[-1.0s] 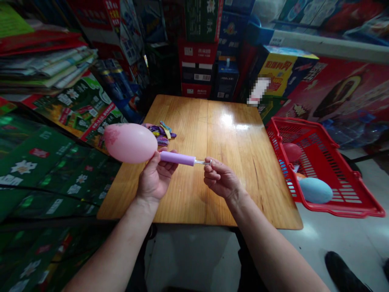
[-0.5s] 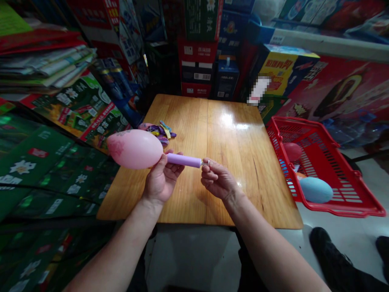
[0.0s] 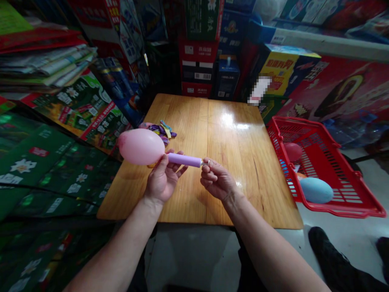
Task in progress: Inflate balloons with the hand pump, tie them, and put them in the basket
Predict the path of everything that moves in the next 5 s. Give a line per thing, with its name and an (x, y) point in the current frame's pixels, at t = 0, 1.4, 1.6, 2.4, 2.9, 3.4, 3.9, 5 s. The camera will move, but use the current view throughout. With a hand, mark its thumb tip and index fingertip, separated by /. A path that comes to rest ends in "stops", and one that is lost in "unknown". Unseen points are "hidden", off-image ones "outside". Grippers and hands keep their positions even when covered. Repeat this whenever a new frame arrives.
pink balloon with printed pattern: (142, 147) (135, 146) (113, 143) (131, 148) (113, 144) (131, 143) (84, 143) (101, 144)
purple hand pump: (184, 160) (180, 162) (167, 155) (182, 163) (167, 155) (180, 162) (195, 156) (181, 158)
left hand: (167, 156)/(173, 151) (162, 154)/(168, 152) (148, 150)/(155, 147) (161, 154)/(166, 151) (150, 150)/(156, 148) (162, 155)/(166, 152) (133, 149)/(134, 146) (136, 155)/(140, 153)
right hand: (207, 164)/(205, 161) (205, 166)/(203, 163) (213, 161)/(212, 159) (207, 166)/(206, 163) (215, 161)/(214, 159) (204, 163)/(198, 162) (204, 162)/(204, 166) (191, 164)/(192, 156)

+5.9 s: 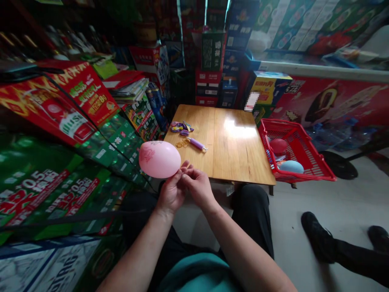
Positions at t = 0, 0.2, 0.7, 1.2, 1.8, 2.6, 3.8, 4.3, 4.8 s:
pink balloon with printed pattern: (160, 159) (155, 166) (155, 170) (148, 172) (155, 178) (184, 206) (175, 188) (175, 187) (186, 190)
yellow rubber band: hidden hidden hidden hidden hidden hidden hidden (183, 141) (186, 152)
left hand: (183, 171)/(184, 169) (183, 177)/(183, 175) (181, 179)/(182, 176) (176, 180)/(178, 177) (180, 185)/(182, 179) (187, 193)/(184, 184) (176, 173)/(178, 174) (174, 171)/(175, 172) (181, 170)/(182, 170)
right hand: (181, 174)/(181, 176) (180, 180)/(182, 184) (182, 183)/(183, 187) (185, 180)/(183, 186) (182, 181)/(181, 186) (184, 187)/(185, 194) (185, 145)/(184, 146) (185, 144)/(185, 147) unknown

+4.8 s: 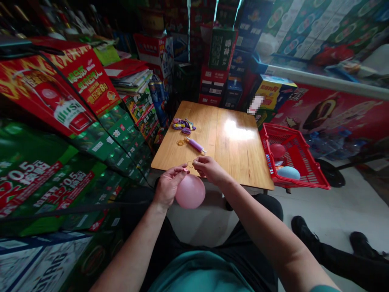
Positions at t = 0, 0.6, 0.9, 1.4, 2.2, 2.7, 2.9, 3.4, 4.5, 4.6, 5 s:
pink balloon with printed pattern: (190, 192) (198, 201) (196, 203) (193, 193) (189, 201) (189, 197) (190, 195) (190, 195) (186, 201) (187, 199) (189, 198)
yellow rubber band: (190, 152) (198, 177) (200, 177) (191, 174) (191, 175) (190, 175) (190, 176) (192, 176) hidden hidden (191, 177)
left hand: (186, 172)/(186, 171) (198, 180)/(196, 178) (199, 178)/(197, 177) (190, 173)/(185, 170) (194, 180)/(195, 179) (191, 175)/(189, 172) (187, 174)/(184, 170) (191, 176)/(188, 173) (192, 179)/(193, 176) (192, 178)/(192, 176) (186, 175)/(185, 173)

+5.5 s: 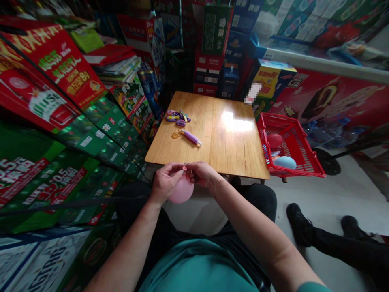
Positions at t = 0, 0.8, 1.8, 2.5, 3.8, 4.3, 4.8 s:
pink balloon with printed pattern: (181, 188) (181, 195) (185, 197) (191, 195) (258, 153) (275, 145) (279, 148)
left hand: (185, 170)/(185, 167) (188, 174)/(189, 169) (190, 172)/(186, 173) (210, 169)/(206, 169) (285, 146)/(276, 142) (302, 140)/(294, 132) (286, 145)/(280, 140)
right hand: (184, 166)/(186, 170) (185, 169)/(188, 174) (192, 170)/(192, 174) (208, 173)/(207, 174) (293, 151)/(291, 152) (308, 147)/(308, 149) (301, 158)/(298, 158)

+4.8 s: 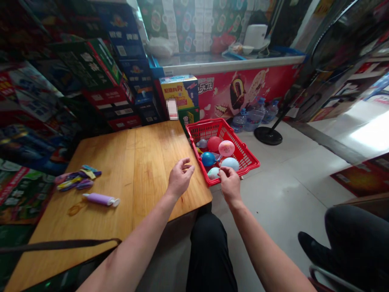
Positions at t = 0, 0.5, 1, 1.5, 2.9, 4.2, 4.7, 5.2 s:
purple balloon: (84, 184) (84, 184) (84, 184) (84, 184) (84, 187) (101, 194) (104, 194) (105, 201)
left hand: (195, 166)/(191, 160) (123, 252)/(124, 240) outside outside outside/(8, 218) (69, 199)/(79, 196) (71, 198)/(79, 199) (76, 202)/(79, 208)
right hand: (220, 170)/(220, 168) (189, 227)/(187, 228) (177, 233)/(178, 234) (174, 234)/(175, 235) (61, 201)/(59, 199) (94, 199)/(97, 197) (100, 195)/(105, 194) (99, 199)/(101, 200)

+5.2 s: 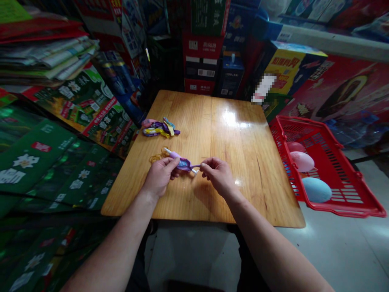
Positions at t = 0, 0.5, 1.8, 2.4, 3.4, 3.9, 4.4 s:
purple hand pump: (179, 160) (179, 160) (184, 159) (190, 163) (186, 165) stops
purple balloon: (185, 165) (173, 157) (145, 148) (155, 150) (159, 150) stops
left hand: (180, 159)/(178, 166) (146, 152)/(143, 159) (153, 147)/(151, 147) (164, 151)/(161, 150) (170, 153)/(166, 150) stops
right hand: (201, 166)/(202, 168) (214, 155)/(215, 159) (192, 167)/(192, 165) (201, 171)/(200, 167) (195, 173)/(194, 173) stops

